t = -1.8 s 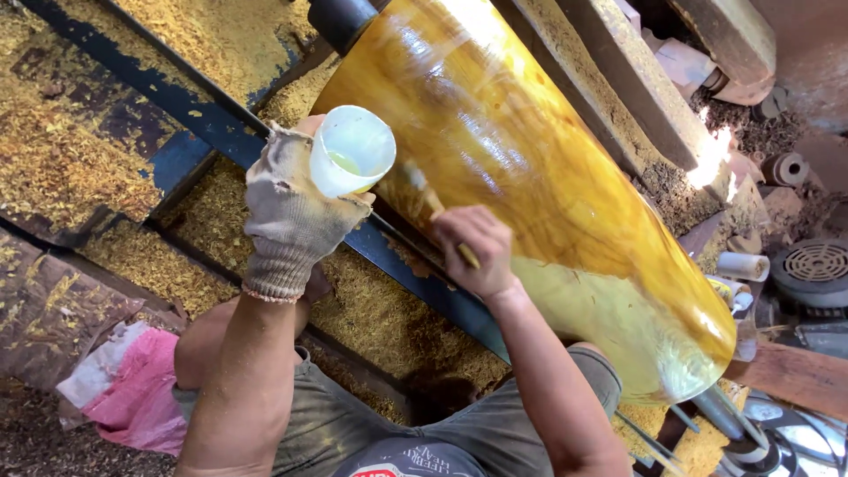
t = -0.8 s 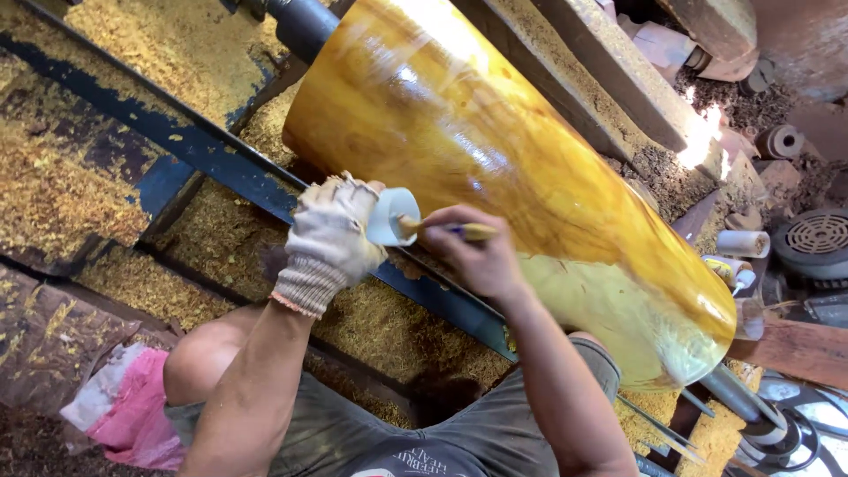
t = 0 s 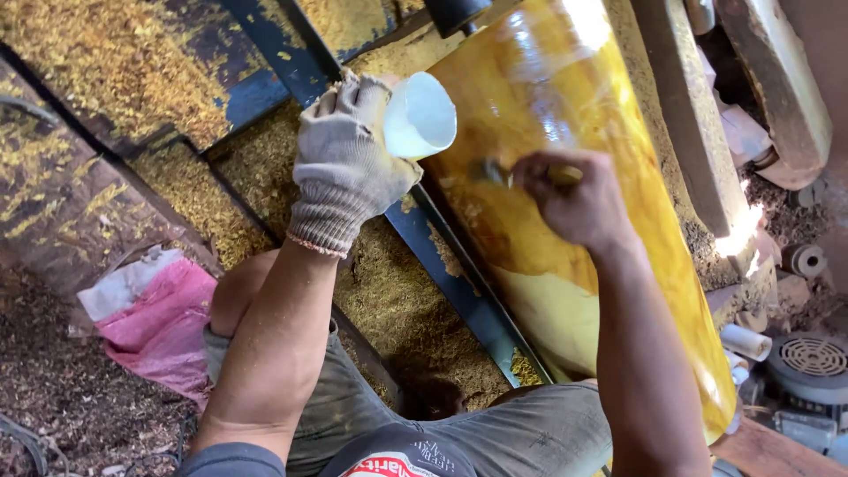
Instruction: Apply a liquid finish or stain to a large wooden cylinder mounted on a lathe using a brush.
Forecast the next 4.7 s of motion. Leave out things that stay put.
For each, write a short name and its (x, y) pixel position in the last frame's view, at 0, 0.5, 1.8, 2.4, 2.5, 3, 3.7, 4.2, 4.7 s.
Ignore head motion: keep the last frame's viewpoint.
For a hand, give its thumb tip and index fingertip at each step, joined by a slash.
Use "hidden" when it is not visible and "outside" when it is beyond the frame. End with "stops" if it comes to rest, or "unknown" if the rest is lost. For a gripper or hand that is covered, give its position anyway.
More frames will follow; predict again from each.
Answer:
white plastic cup: (419, 117) (405, 97) (451, 97) (488, 121) (493, 126) (516, 133) (518, 142) (534, 175) (531, 233)
yellow-handled paintbrush: (527, 174) (464, 182) (566, 318) (565, 317) (603, 335) (579, 328) (649, 261) (783, 454) (774, 421)
large wooden cylinder: (576, 219) (576, 219) (576, 219) (576, 219) (576, 219) (576, 219) (576, 219) (655, 223) (659, 237)
left hand: (406, 154)/(385, 74) (402, 143)/(372, 54) (449, 141)/(444, 77) (480, 170)/(490, 99) (485, 174)/(494, 98) (509, 179)/(525, 117) (517, 179)/(529, 128) (525, 209)/(534, 176) (530, 264)/(534, 219)
right hand: (532, 183)/(518, 176) (457, 195)/(457, 189) (559, 348)/(557, 334) (548, 321)/(554, 316) (592, 351)/(600, 343) (564, 353)/(568, 339) (634, 274)/(650, 268) (725, 441)/(756, 457) (732, 414)/(758, 423)

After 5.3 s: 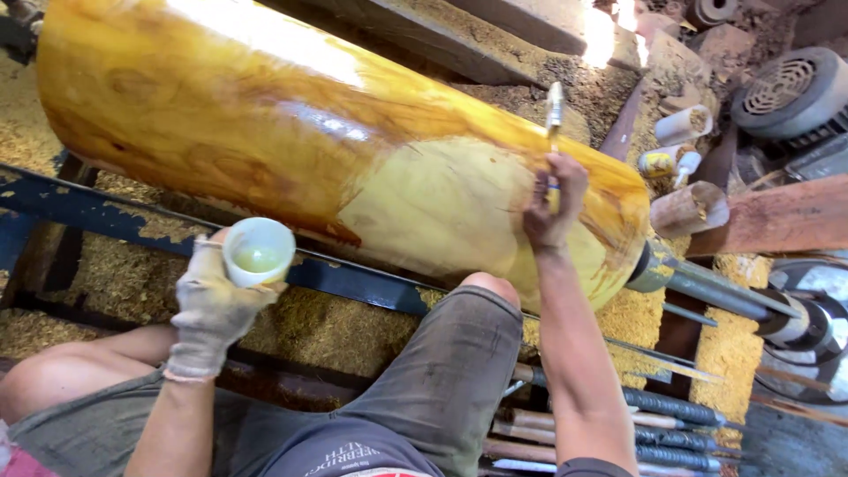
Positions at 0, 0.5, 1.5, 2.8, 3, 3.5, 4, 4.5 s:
white plastic cup: (258, 252) (411, 247) (176, 255) (172, 284) (179, 284) (162, 287) (151, 292) (146, 291)
yellow-handled paintbrush: (554, 146) (452, 251) (383, 248) (549, 189) (437, 233) (527, 210) (406, 270) (380, 270)
large wooden cylinder: (342, 148) (291, 182) stops
left hand: (283, 280)/(248, 233) (399, 270)/(395, 209) (222, 280)/(149, 242) (219, 305)/(147, 271) (222, 309)/(151, 270) (209, 312)/(138, 282) (201, 315)/(123, 280) (198, 314)/(118, 286)
right hand: (540, 171)/(547, 161) (454, 254)/(450, 251) (403, 284)/(386, 269) (545, 202)/(541, 200) (447, 280)/(430, 260) (523, 228)/(521, 226) (432, 299)/(411, 284) (395, 311)/(374, 284)

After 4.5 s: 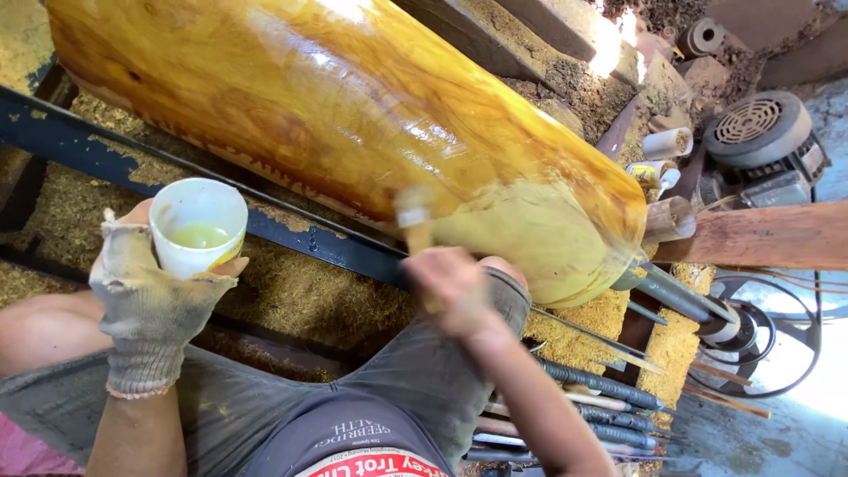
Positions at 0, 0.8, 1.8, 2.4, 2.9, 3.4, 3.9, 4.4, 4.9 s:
white plastic cup: (197, 227) (218, 225) (303, 196) (339, 201) (550, 284) (534, 190) (435, 164) (437, 221) (437, 237)
yellow-handled paintbrush: (419, 245) (380, 159) (409, 103) (722, 288) (605, 304) (632, 245) (601, 207) (633, 267) (559, 278)
left hand: (242, 259)/(174, 216) (263, 255)/(204, 201) (331, 230)/(280, 161) (363, 232)/(324, 173) (539, 309)/(542, 241) (525, 203)/(523, 163) (443, 196)/(429, 128) (447, 250)/(432, 199) (438, 267)/(429, 215)
right hand: (426, 287)/(413, 257) (387, 177)/(385, 161) (408, 115)/(409, 98) (725, 288)/(728, 282) (606, 298)/(606, 295) (659, 251)/(662, 250) (617, 212)/(618, 208) (649, 284)/(648, 279) (569, 305)/(573, 294)

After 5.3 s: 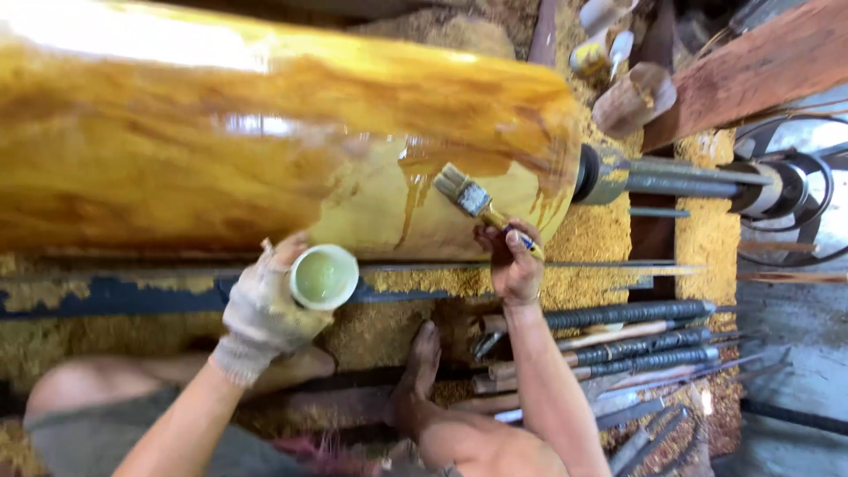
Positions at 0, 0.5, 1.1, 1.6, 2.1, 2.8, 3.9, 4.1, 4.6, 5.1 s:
white plastic cup: (323, 277) (320, 292) (353, 285) (351, 277) (347, 270) (347, 265) (338, 264) (341, 263) (343, 260) (328, 269)
yellow-handled paintbrush: (490, 213) (482, 209) (488, 205) (543, 182) (375, 186) (401, 167) (582, 96) (391, 127) (555, 97) (300, 205)
left hand: (330, 292)/(299, 242) (334, 311)/(308, 258) (356, 309)/(347, 262) (349, 301)/(341, 252) (343, 296)/(334, 243) (341, 292)/(333, 240) (331, 287)/(321, 237) (334, 286)/(324, 236) (336, 287)/(331, 230) (323, 283)/(311, 248)
right hand: (513, 236)/(515, 221) (505, 230)/(505, 218) (516, 220)/(515, 210) (549, 191)/(552, 185) (399, 203)/(388, 192) (415, 186)/(411, 174) (569, 93)/(560, 90) (384, 127)/(368, 117) (550, 89)/(546, 86) (327, 229)/(308, 209)

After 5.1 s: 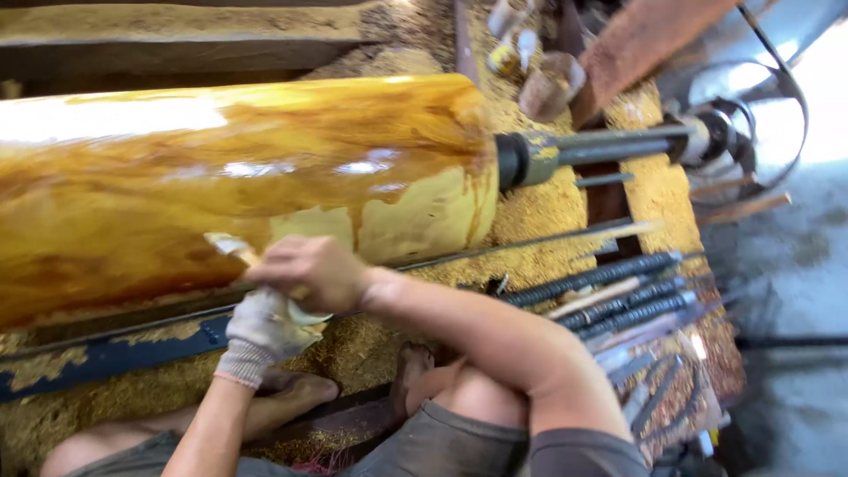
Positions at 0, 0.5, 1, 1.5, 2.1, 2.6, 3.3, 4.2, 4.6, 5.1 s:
white plastic cup: (307, 311) (306, 299) (310, 300) (310, 301) (312, 305) (313, 302) (290, 294) stops
yellow-handled paintbrush: (254, 262) (477, 198) (515, 193) (505, 279) (498, 292) (340, 300) (541, 196) (404, 301) (516, 233) (491, 285)
left hand: (306, 326)/(286, 296) (314, 326)/(293, 272) (315, 327)/(298, 280) (317, 331)/(297, 284) (317, 334)/(296, 287) (318, 334)/(298, 281) (313, 319)/(263, 265) (314, 315)/(279, 273) (313, 320)/(281, 281) (312, 316)/(278, 271)
right hand: (287, 277)/(263, 264) (481, 224)/(473, 216) (514, 210)/(510, 206) (520, 284)/(500, 281) (505, 309)/(493, 299) (331, 314)/(322, 301) (544, 200)/(543, 195) (420, 324)/(411, 310) (520, 251)/(516, 249) (502, 297)/(486, 290)

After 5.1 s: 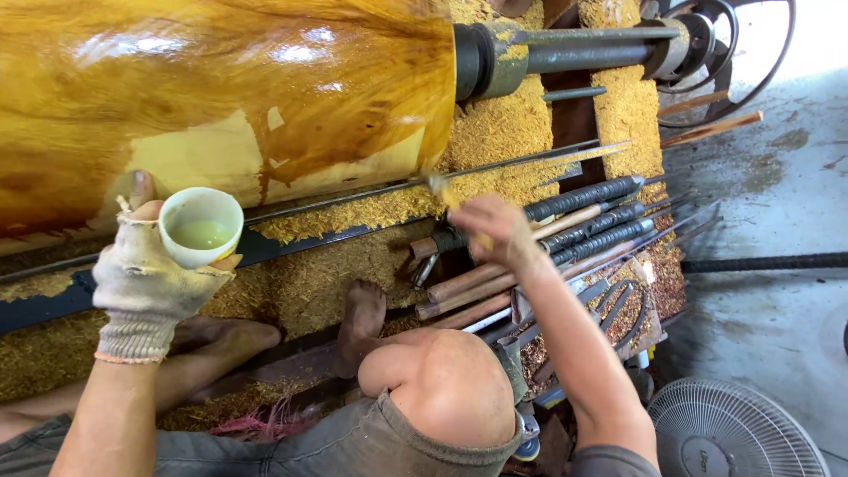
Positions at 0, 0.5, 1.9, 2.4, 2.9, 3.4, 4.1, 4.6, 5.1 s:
white plastic cup: (201, 227) (204, 233) (215, 239) (218, 248) (220, 246) (230, 245) stops
yellow-handled paintbrush: (458, 209) (468, 193) (462, 75) (122, 218) (172, 208) (370, 143) (249, 222) (222, 155) (249, 188)
left hand: (236, 255)/(179, 200) (236, 261)/(188, 220) (223, 269)/(177, 220) (231, 276)/(183, 224) (233, 271)/(179, 223) (241, 274)/(189, 217) (242, 274)/(193, 236) (235, 276)/(192, 241) (240, 269)/(194, 236)
right hand: (471, 224)/(452, 216) (477, 201)/(464, 198) (455, 75)/(454, 69) (166, 229)/(140, 220) (203, 245)/(175, 240) (365, 150)/(364, 145) (252, 219)/(253, 213) (255, 155)/(250, 144) (267, 201)/(257, 189)

